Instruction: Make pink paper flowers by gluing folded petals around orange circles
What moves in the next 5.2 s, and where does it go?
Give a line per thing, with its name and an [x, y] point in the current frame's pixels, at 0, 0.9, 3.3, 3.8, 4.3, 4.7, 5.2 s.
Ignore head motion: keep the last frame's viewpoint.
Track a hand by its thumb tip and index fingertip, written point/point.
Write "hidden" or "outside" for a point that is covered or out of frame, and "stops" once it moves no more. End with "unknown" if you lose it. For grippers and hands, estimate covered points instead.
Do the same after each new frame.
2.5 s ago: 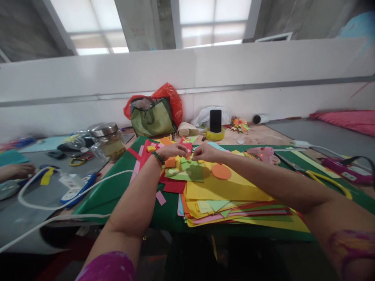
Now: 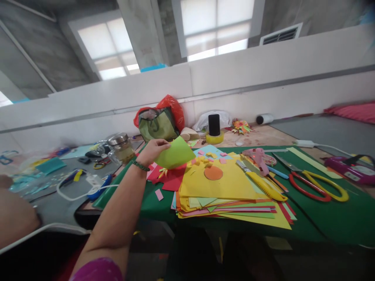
light green paper sheet: [175, 154] hidden hidden [171, 171] [206, 178] stops
left hand: [173, 145]/[170, 148] [180, 178]/[182, 183] unknown
right hand: [243, 248]/[236, 242] [241, 199]/[232, 195] [210, 144]/[209, 145] [227, 154]/[215, 147] [229, 192]/[229, 196] [230, 189]/[231, 195] [225, 190]/[226, 195]

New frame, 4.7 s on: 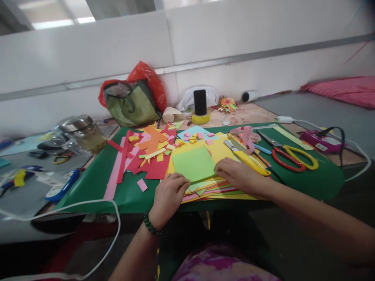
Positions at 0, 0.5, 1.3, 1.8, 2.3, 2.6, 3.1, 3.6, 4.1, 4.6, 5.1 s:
left hand: [187, 182]/[189, 186] [182, 180]/[183, 185] [181, 179]/[180, 186] [181, 181]/[179, 189] [183, 180]/[182, 186] [184, 182]/[183, 188] [190, 182]/[191, 188] [189, 183]/[187, 188] [186, 183]/[185, 188] [185, 183]/[185, 187] [186, 183]/[186, 182]
right hand: [218, 171]/[219, 176] [214, 172]/[215, 177] [213, 169]/[217, 174] [213, 172]/[218, 175] [214, 172]/[218, 175] [214, 173]/[217, 176] [211, 180]/[213, 183] [211, 177]/[214, 181] [211, 178]/[214, 181] [213, 179]/[215, 181] [215, 177]/[218, 182]

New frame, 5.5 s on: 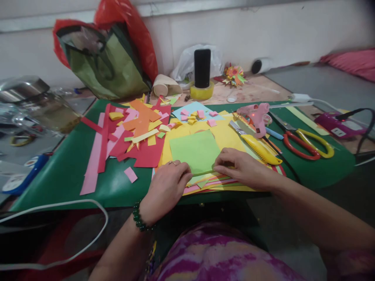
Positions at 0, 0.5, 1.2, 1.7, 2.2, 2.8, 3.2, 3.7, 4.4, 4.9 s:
yellow and black utility knife: [255, 144] [255, 144] [255, 144] [255, 144] [255, 144] [255, 144] [255, 144] [254, 141] [261, 185] [257, 189]
left hand: [189, 173]/[188, 179] [187, 173]/[186, 180] [186, 174]/[185, 180] [194, 178]/[205, 170] [177, 184]/[192, 176] [205, 205]/[192, 173] [199, 210]/[181, 177] [202, 170]/[197, 171] [206, 172]/[204, 176] [219, 213]/[214, 172]
right hand: [214, 167]/[216, 171] [215, 168]/[218, 172] [220, 168]/[221, 171] [224, 165]/[211, 164] [222, 179]/[214, 174] [222, 176]/[213, 174] [234, 178]/[227, 174] [260, 148]/[258, 140] [270, 195]/[264, 185] [268, 197]/[260, 185]

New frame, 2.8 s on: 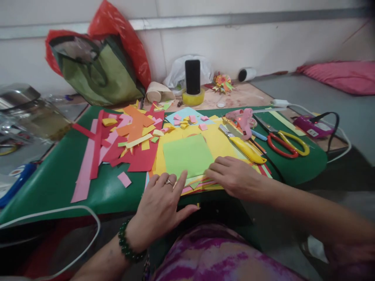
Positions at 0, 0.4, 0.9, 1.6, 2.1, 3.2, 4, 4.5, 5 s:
yellow and black utility knife: [243, 146] [243, 146] [241, 143] [248, 184] [245, 188] [247, 189] [245, 191] [241, 191] [239, 191]
left hand: [197, 205]/[185, 176] [192, 210]/[174, 180] [194, 172]/[190, 174] [198, 174]/[196, 178] [211, 213]/[206, 173] [216, 221]/[213, 176] [214, 226]/[209, 175] [212, 229]/[204, 177] [210, 230]/[204, 176]
right hand: [213, 177]/[206, 175] [225, 178]/[218, 175] [247, 149]/[245, 142] [256, 193]/[252, 183] [255, 194]/[248, 184] [260, 195]/[250, 185] [254, 197]/[246, 187] [251, 197]/[243, 187] [248, 198]/[240, 188]

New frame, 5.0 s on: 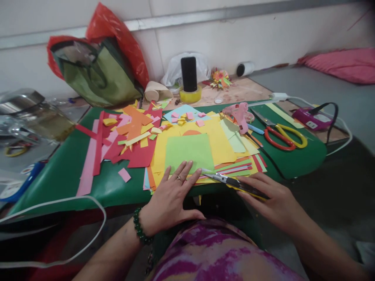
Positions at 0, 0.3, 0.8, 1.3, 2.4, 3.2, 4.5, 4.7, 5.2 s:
yellow and black utility knife: [234, 184] [231, 184] [230, 185] [236, 184] [227, 186] [220, 186] [226, 179] [224, 182] [221, 184]
left hand: [206, 220]/[200, 170] [200, 219]/[194, 170] [201, 221]/[195, 171] [210, 219]/[200, 170] [197, 222]/[190, 172] [195, 223]/[187, 171] [196, 222]/[186, 171] stops
right hand: [243, 190]/[235, 181] [241, 190]/[233, 181] [240, 191]/[233, 182] [243, 191]/[238, 181] [236, 192]/[229, 183] [228, 191]/[220, 184] [231, 186]/[226, 177] [232, 187]/[225, 179] [229, 189]/[222, 182]

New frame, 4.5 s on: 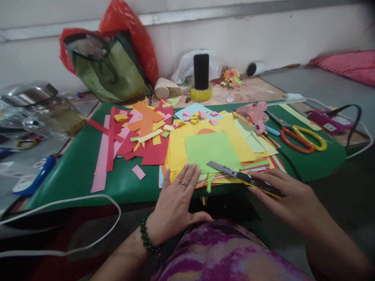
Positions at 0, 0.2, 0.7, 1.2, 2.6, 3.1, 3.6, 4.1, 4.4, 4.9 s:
yellow and black utility knife: [245, 179] [242, 182] [239, 184] [236, 185] [239, 183] [231, 185] [230, 186] [228, 187] [225, 184] [224, 184]
left hand: [214, 222]/[201, 170] [214, 220]/[201, 170] [214, 220]/[202, 171] [215, 221]/[202, 171] [202, 221]/[195, 166] [201, 221]/[196, 169] [200, 222]/[196, 168] [201, 220]/[196, 168] [201, 221]/[196, 168] [198, 181]/[196, 169]
right hand: [252, 186]/[245, 177] [252, 188]/[244, 179] [249, 190]/[240, 182] [245, 191]/[237, 183] [247, 189]/[238, 180] [239, 190]/[230, 181] [238, 191]/[229, 184] [236, 191]/[226, 182] [236, 189]/[224, 180] [235, 191]/[225, 183]

